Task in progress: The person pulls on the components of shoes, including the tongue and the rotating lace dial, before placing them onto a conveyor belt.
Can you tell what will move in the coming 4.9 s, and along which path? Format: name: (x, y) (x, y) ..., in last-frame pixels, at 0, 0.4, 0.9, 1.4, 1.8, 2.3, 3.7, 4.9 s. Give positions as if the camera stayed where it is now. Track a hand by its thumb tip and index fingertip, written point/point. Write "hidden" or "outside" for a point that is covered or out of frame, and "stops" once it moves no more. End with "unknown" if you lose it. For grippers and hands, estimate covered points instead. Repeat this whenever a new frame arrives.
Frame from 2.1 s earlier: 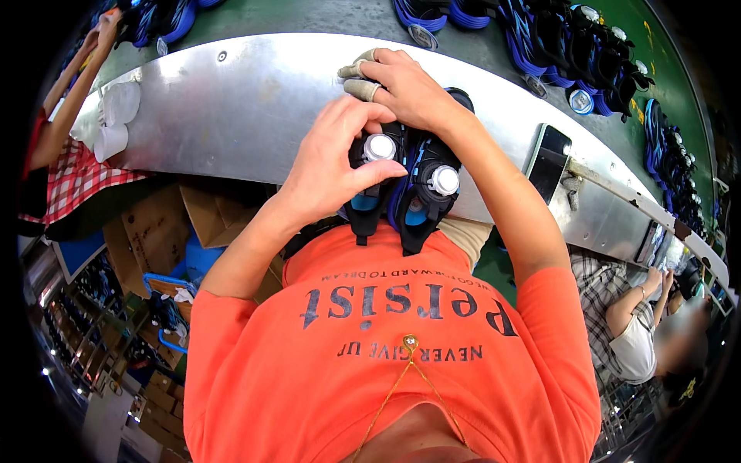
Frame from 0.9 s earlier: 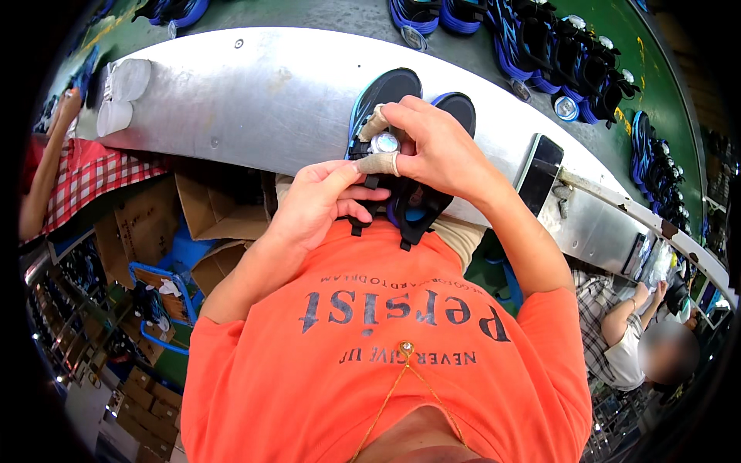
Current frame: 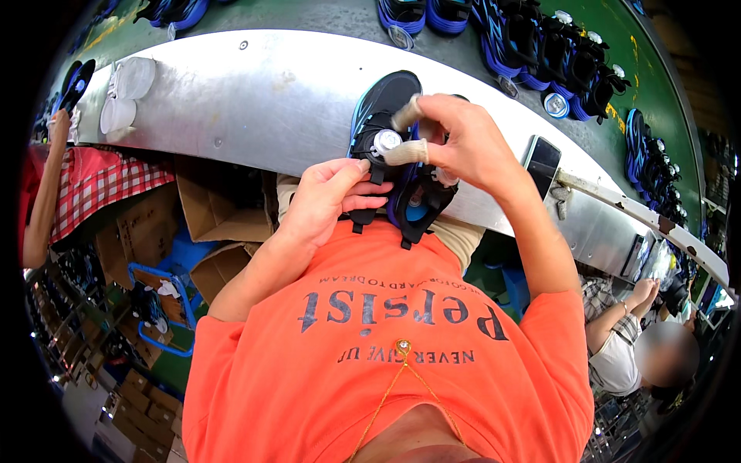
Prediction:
black and blue dial sneaker: (380, 145) (387, 150) (399, 159) (412, 129) outside outside stops
black and blue dial sneaker: (428, 171) (428, 171) (428, 171) (440, 167) outside outside stops
black and blue dial sneaker: (401, 14) (401, 14) (401, 14) (401, 14) (401, 14) (369, 23) (398, 77) (398, 77)
black and blue dial sneaker: (448, 14) (448, 14) (448, 14) (448, 14) (448, 14) (432, 43) (419, 150) (428, 159)
left hand: (362, 161)/(375, 169) (365, 162)/(380, 171) (363, 164)/(382, 169) (412, 192)/(431, 135) outside (370, 87)/(362, 79) (395, 126)/(395, 121) (368, 102)/(357, 95)
right hand: (404, 157)/(410, 134) (391, 159)/(393, 133) (397, 144)/(395, 121) (435, 184)/(439, 159) (457, 68)/(461, 45) (429, 88)/(437, 77) (432, 176)/(424, 144) (464, 109)/(453, 76)

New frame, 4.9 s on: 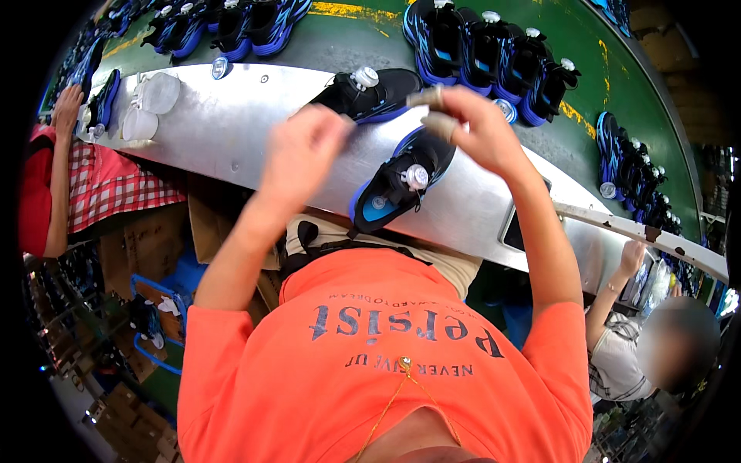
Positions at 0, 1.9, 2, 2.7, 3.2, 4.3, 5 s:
black and blue dial sneaker: (361, 98) (393, 171) (397, 173) (409, 179) (409, 179) (409, 179) (405, 204)
black and blue dial sneaker: (402, 179) (402, 179) (402, 179) (433, 206) (439, 209) (457, 218) (464, 229)
left hand: (347, 130)/(340, 126) (387, 194)/(384, 203) (388, 195)/(382, 205) (437, 238)/(429, 230) (449, 260)/(447, 259) (451, 265)/(447, 269) (430, 214)/(439, 177)
right hand: (426, 131)/(416, 105) (394, 178)/(389, 153) (397, 181)/(393, 154) (446, 240)/(450, 213) (464, 249)/(470, 224) (464, 244)/(464, 220) (404, 136)/(398, 116)

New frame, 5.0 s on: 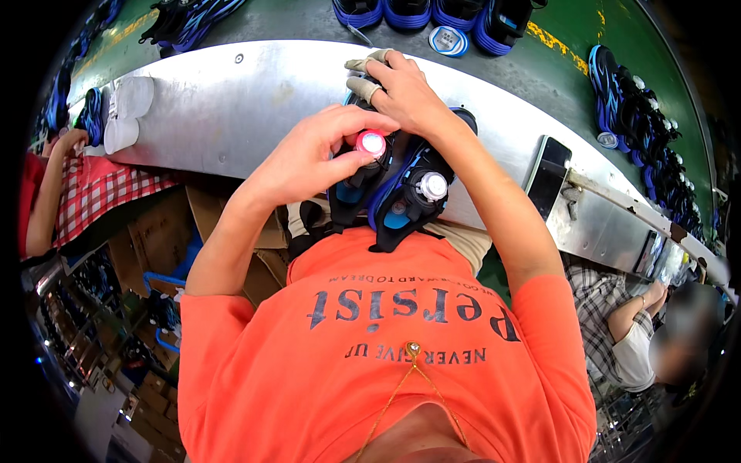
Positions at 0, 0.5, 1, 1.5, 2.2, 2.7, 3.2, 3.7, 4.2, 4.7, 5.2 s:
black and blue dial sneaker: (361, 156) (357, 153) (356, 150) (361, 136) (386, 127) (397, 100) outside stops
black and blue dial sneaker: (421, 183) (421, 183) (421, 183) (421, 183) (450, 165) (465, 157) outside stops
black and blue dial sneaker: (358, 10) (358, 10) (358, 10) (358, 10) (358, 10) outside (449, 55) (397, 76) stops
black and blue dial sneaker: (406, 12) (406, 12) (406, 12) (406, 12) (406, 12) outside (503, 73) (454, 149) (455, 150) (448, 156) (448, 154)
black and blue dial sneaker: (456, 13) (456, 13) (456, 13) (456, 13) (456, 13) (548, 10) outside stops
black and blue dial sneaker: (502, 24) (502, 24) (502, 24) (502, 24) (502, 24) (587, 27) (588, 33) stops
left hand: (376, 165)/(384, 124) (367, 166)/(379, 125) (349, 150)/(361, 127) (343, 164)/(362, 175) (413, 233)/(428, 197) (420, 178)/(411, 174) (365, 41)/(360, 23) (389, 148)/(386, 122) (417, 143)/(417, 132) (432, 177)/(423, 189) (434, 182)/(433, 195)
right hand: (359, 86)/(353, 67) (356, 89)/(350, 69) (373, 84)/(367, 64) (369, 161)/(351, 138) (348, 29)/outside (486, 22)/(503, 14) (451, 123)/(467, 105) (491, 182)/(484, 139) (456, 173)/(449, 132) (459, 180)/(449, 133) (457, 175)/(457, 142)

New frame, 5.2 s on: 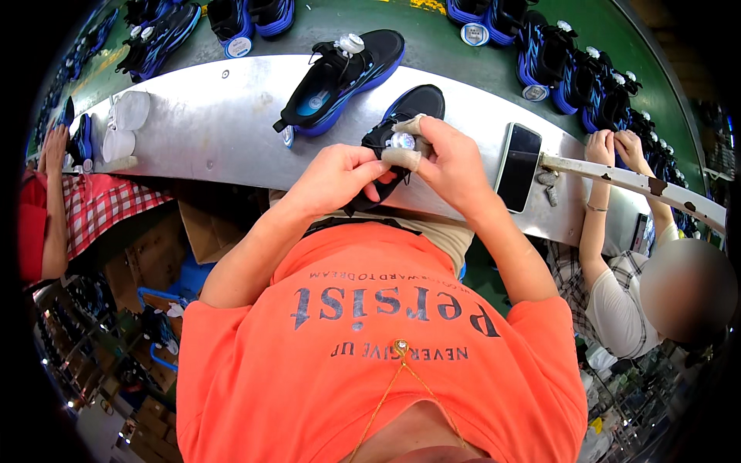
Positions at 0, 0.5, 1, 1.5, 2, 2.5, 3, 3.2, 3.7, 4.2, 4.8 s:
black and blue dial sneaker: (343, 82) (345, 82) (357, 138) (364, 137) (378, 141) (379, 151) (384, 152) (391, 151) (384, 143) stops
black and blue dial sneaker: (396, 145) (407, 185) (407, 185) (407, 185) (407, 185) (425, 181) (428, 185) (427, 187) (436, 175) (436, 179) (442, 177)
left hand: (384, 169)/(386, 182) (301, 103)/(301, 91) (327, 115)/(325, 117) (360, 155)/(354, 167) (371, 163)/(368, 172) (366, 161)/(352, 164) (397, 167)/(403, 151) (402, 165)/(407, 157) (423, 211)/(422, 213) (403, 211)/(403, 225) (430, 208)/(432, 205)
right hand: (402, 160)/(398, 132) (409, 65)/(380, 33) (380, 135)/(350, 107) (385, 155)/(361, 124) (382, 145)/(377, 125) (426, 208)/(417, 178) (426, 206)/(430, 177) (431, 213)/(431, 186) (440, 204)/(438, 175) (432, 184)/(419, 176) (443, 201)/(441, 171)

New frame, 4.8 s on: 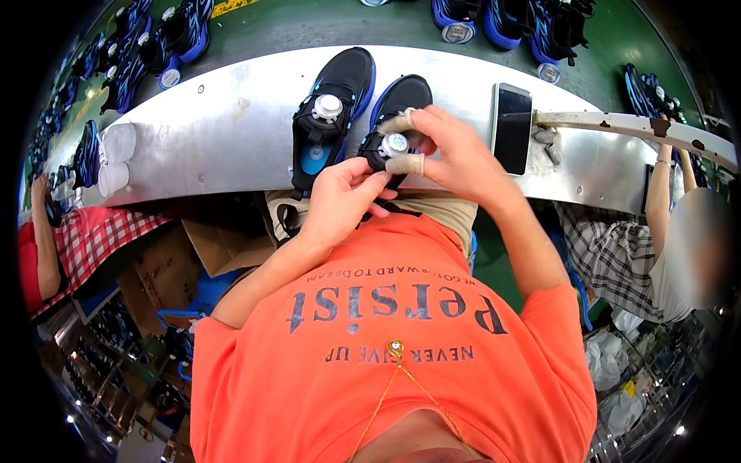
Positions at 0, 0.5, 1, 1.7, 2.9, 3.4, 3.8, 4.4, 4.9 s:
black and blue dial sneaker: (330, 116) (330, 116) (330, 116) (334, 140) (332, 148) (324, 125) (323, 129) (327, 138) (273, 71)
black and blue dial sneaker: (394, 137) (396, 139) (397, 138) (392, 149) (392, 149) (392, 149) (392, 149) (392, 149) (341, 78)
black and blue dial sneaker: (455, 12) (455, 12) (455, 12) (455, 12) (455, 12) (455, 12) (455, 12) (455, 12) outside
black and blue dial sneaker: (504, 22) (504, 22) (504, 22) (504, 22) (504, 22) (504, 22) (504, 22) (504, 22) outside
left hand: (387, 174)/(391, 172) (391, 172)/(394, 170) (396, 170)/(406, 171) (341, 144)/(347, 106) (335, 155)/(346, 123) (315, 151)/(339, 157) (318, 151)/(340, 155) (321, 174)/(344, 181) (306, 106)/(299, 115)
right hand: (397, 161)/(389, 129) (393, 161)/(387, 133) (396, 154)/(392, 133) (311, 76)/(310, 61) (314, 79)/(309, 63) (343, 145)/(324, 131) (339, 151)/(321, 129) (345, 158)/(343, 133) (412, 4)/outside

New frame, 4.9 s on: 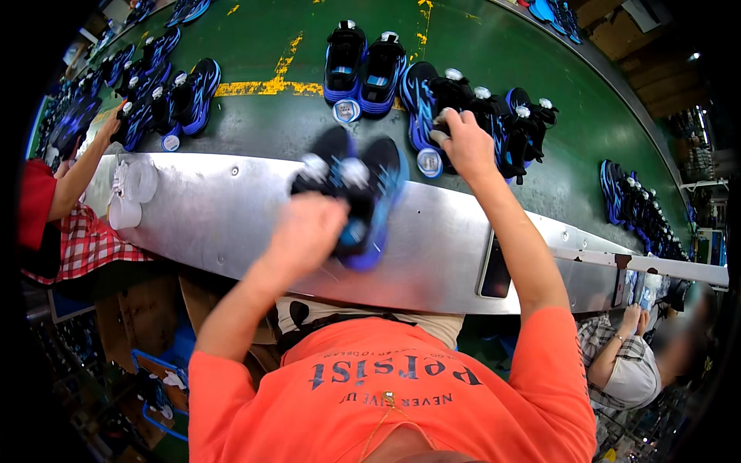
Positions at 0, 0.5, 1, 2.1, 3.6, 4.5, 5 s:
black and blue dial sneaker: (323, 179) (231, 87) stops
black and blue dial sneaker: (373, 199) (273, 81) stops
black and blue dial sneaker: (344, 66) (344, 66) (366, 86) (344, 190) (344, 190) (349, 206) (349, 232)
black and blue dial sneaker: (382, 75) (382, 75) (412, 107) (392, 256) (418, 266) (400, 279) (400, 279)
black and blue dial sneaker: (426, 106) (432, 104) (508, 101) (498, 94) stops
black and blue dial sneaker: (470, 119) (471, 117) (538, 116) (530, 119) stops
left hand: (339, 215)/(331, 219) (324, 87)/(323, 68) (400, 142)/(405, 116) (372, 251)/(375, 237) (404, 277)/(411, 290) (327, 197)/(330, 186) (333, 219)/(333, 212)
right hand: (434, 134)/(443, 121) (430, 140)/(442, 121) (496, 117)/(498, 95) (430, 264)/(399, 233) (422, 275)/(419, 250) (385, 190)/(342, 159) (373, 240)/(353, 199)

